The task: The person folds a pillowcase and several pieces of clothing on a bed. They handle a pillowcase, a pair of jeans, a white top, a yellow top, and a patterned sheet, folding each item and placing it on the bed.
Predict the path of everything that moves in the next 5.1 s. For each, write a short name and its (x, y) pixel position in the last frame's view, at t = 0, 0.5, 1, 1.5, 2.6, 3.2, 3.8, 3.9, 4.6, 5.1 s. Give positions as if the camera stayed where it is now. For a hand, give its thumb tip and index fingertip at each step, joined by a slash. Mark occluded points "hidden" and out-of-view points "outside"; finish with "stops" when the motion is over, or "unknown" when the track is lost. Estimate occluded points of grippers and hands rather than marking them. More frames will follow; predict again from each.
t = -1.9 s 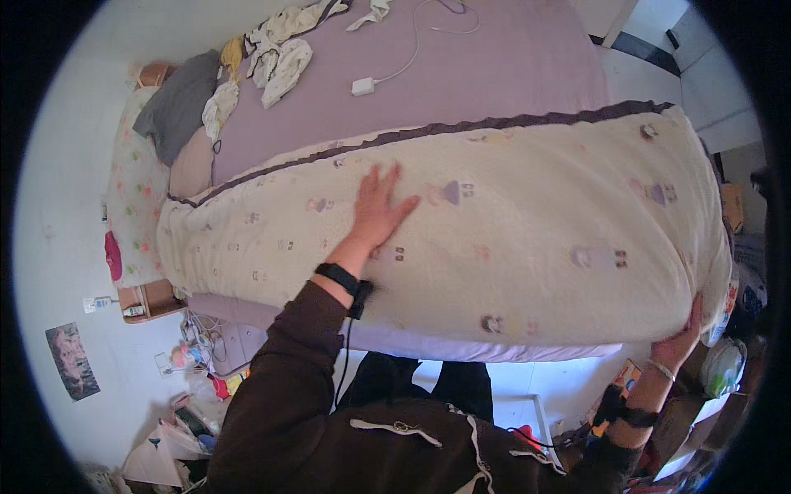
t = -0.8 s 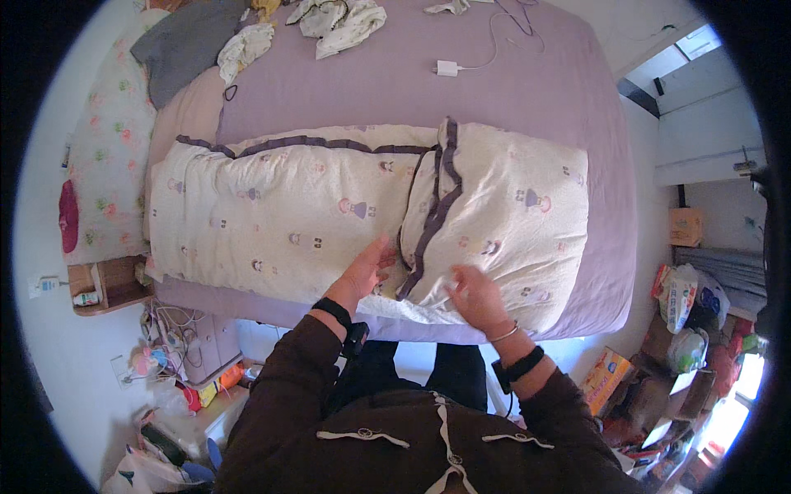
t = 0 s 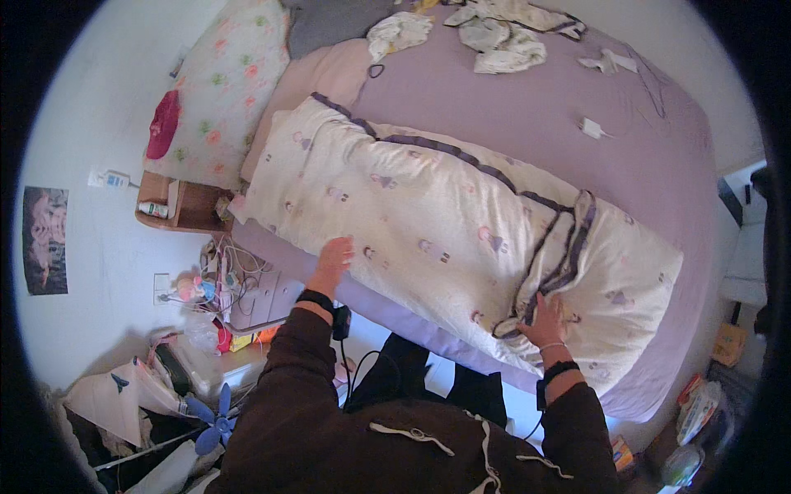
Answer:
cream quilt with doll print: (445, 241) (386, 213) (375, 208) (410, 217) (533, 267) (542, 286) (432, 205) (428, 204) (410, 207) (414, 219)
left hand: (344, 244)/(348, 239) (273, 191)/(248, 182) (262, 210)/(245, 211) (260, 208)/(267, 205) (500, 262)/(513, 227) (502, 347)/(517, 315) (365, 309)/(373, 300) (320, 297)/(325, 288) (416, 198)/(417, 164) (347, 203)/(342, 195)
right hand: (519, 329)/(541, 294) (524, 331)/(552, 298) (530, 330)/(559, 300) (520, 323)/(550, 302) (648, 347)/(656, 348) (632, 377)/(624, 365) (296, 276)/(310, 283) (302, 252)/(310, 256) (353, 310)/(347, 288) (488, 232)/(517, 219)

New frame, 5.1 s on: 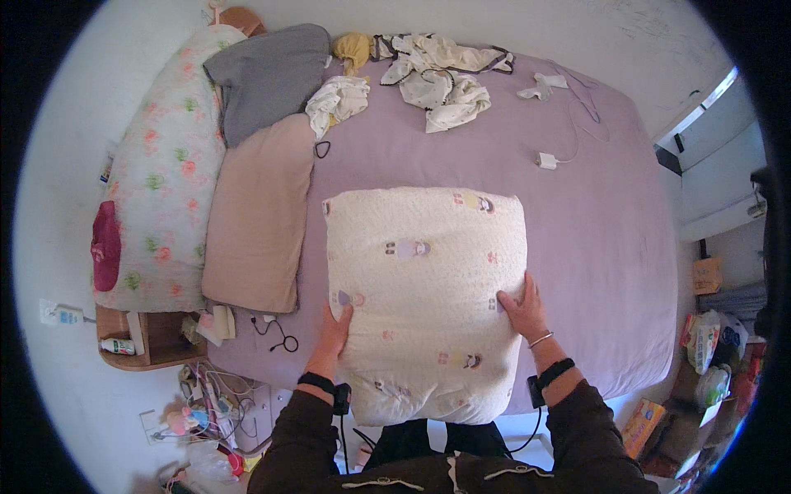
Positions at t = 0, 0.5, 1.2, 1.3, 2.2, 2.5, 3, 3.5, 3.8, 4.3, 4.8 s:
cream quilt with doll print: (426, 303) (430, 294) (476, 207) (473, 212) (470, 219) (474, 224) (481, 226) (500, 234) (499, 233) (487, 233) (493, 228)
left hand: (350, 306)/(335, 295) (353, 297)/(377, 304) (420, 272)/(411, 269) (423, 253)/(404, 233) (400, 173)/(372, 157) (402, 190)/(379, 179) (407, 206)/(401, 222) (429, 248)/(402, 212) (470, 273)/(464, 216) (466, 266)/(458, 217) (471, 257)/(464, 214)
right hand: (504, 293)/(525, 271) (520, 277)/(498, 284) (497, 276)/(511, 234) (493, 288)/(505, 245) (500, 290)/(502, 290) (499, 283)/(501, 284) (527, 279)/(531, 273) (577, 247)/(593, 229) (518, 255)/(527, 225) (497, 248)/(508, 220) (500, 249)/(515, 221)

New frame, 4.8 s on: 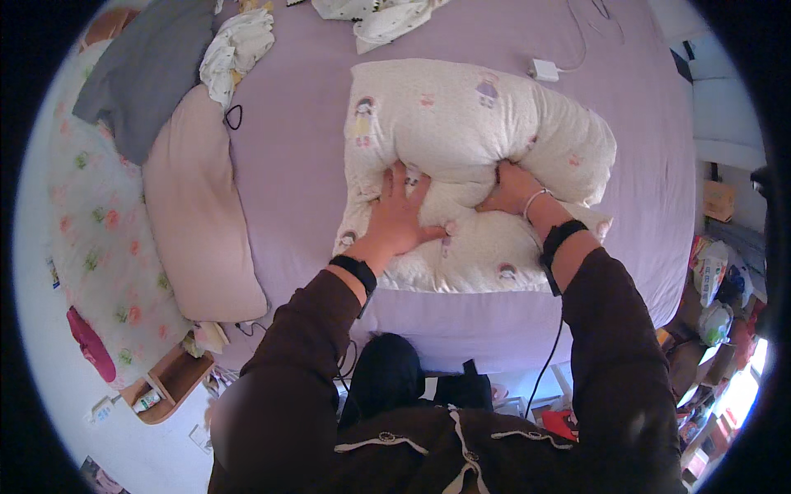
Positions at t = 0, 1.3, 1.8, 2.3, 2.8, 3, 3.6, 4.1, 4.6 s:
cream quilt with doll print: (470, 173) (481, 192) (438, 173) stops
white patterned top with black trim: (383, 17) (383, 17) (383, 17) (383, 17) (383, 17) (383, 17) outside (337, 3) (245, 145)
cream garment with purple trim: outside outside outside outside outside outside outside outside (269, 73)
left hand: (442, 233)/(425, 173) (325, 121)/(312, 76) (323, 129)/(307, 86) (319, 133)/(300, 88) (314, 134)/(299, 91) (331, 61)/(320, 22) outside (312, 31)/(308, 23) (241, 67)/(227, 37)
right hand: (480, 210)/(498, 161) (504, 219)/(517, 207) (464, 23)/outside (450, 61)/(459, 25) (449, 65)/(460, 32) (449, 64)/(455, 31) (449, 66)/(457, 25) stops

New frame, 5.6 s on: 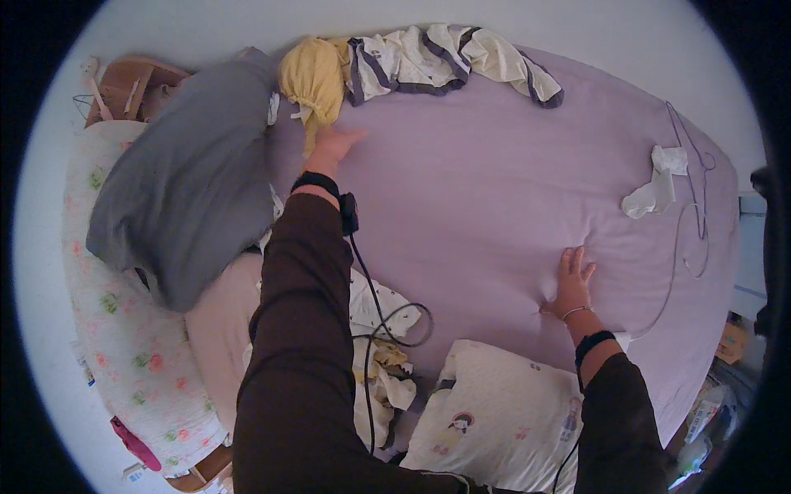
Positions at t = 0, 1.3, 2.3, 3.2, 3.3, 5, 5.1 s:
yellow garment: (313, 79) (310, 407) (277, 459) stops
gray and pink pillow cover: (188, 179) (188, 179) (188, 179) (188, 179) (188, 179) (204, 195) (196, 195)
cream ring-shaped band: hidden hidden (266, 241) (200, 342) stops
left hand: (359, 128)/(351, 132) (291, 466)/(288, 462) (243, 337)/(243, 328) (204, 335)/(181, 324) (192, 323)/(166, 314) (125, 168)/(99, 166) (110, 167)/(85, 166)

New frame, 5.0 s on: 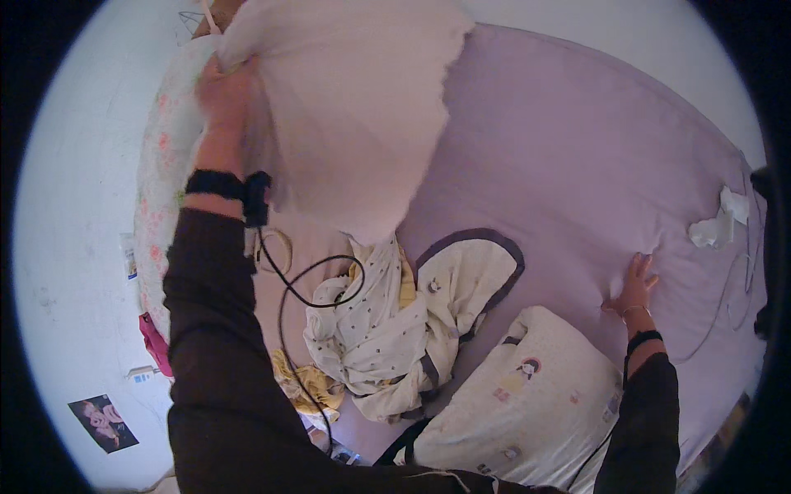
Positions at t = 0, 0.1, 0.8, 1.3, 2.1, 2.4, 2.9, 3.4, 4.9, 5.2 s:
cream quilt with doll print: (525, 401) (525, 401) (525, 401) (525, 401) (544, 408) (542, 398) (570, 398) (591, 110) (548, 108) (548, 108)
white patterned pajama shorts: (371, 333) (371, 333) (371, 333) (371, 333) (371, 333) (371, 333) (371, 333) (371, 333) (398, 377) (425, 334)
gray and pink pillow cover: (346, 105) (335, 105) (252, 197) stops
left hand: (268, 64)/(234, 58) (248, 60)/(214, 56) (451, 346)/(465, 319) (456, 340)/(465, 309) (461, 432)/(469, 404) (467, 422)/(475, 399) (487, 412)/(497, 404) (293, 181)/(317, 156) (424, 428)/(421, 417) (392, 366)/(391, 357)
right hand: (606, 310)/(640, 256) (606, 311)/(640, 256) (605, 300)/(636, 246) (636, 357)/(658, 323) (566, 468)/(588, 455) (573, 455)/(577, 444) (631, 462)/(629, 445) (745, 370)/(748, 328) (498, 466)/(498, 447) (535, 472)/(535, 459)

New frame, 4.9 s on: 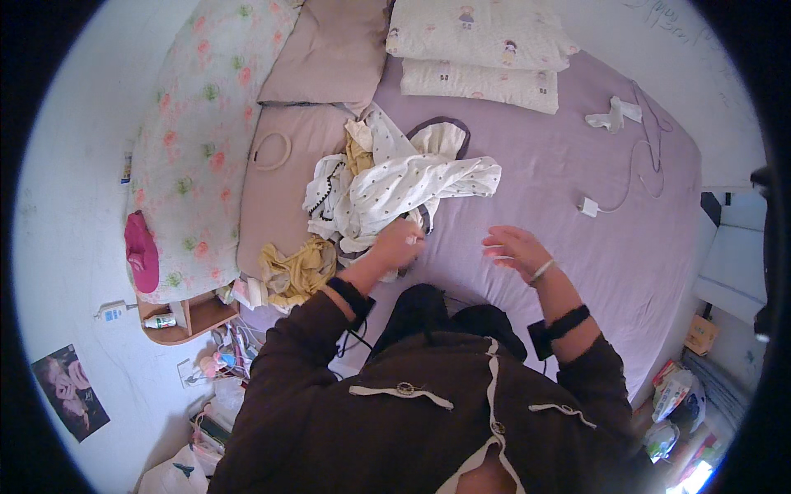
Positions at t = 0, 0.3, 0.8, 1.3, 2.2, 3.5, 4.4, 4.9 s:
white patterned pajama shorts: (402, 185) (407, 183) (411, 181) (425, 171) (691, 231) (765, 246) (760, 179) hidden
left hand: (423, 246)/(417, 240) (380, 223)/(376, 220) (370, 203)/(363, 200) (476, 241)/(486, 225) (576, 187)/(562, 176) unknown
right hand: (495, 229)/(488, 231) (524, 235)/(519, 240) (507, 234)/(502, 232) (484, 235)/(488, 206) unknown

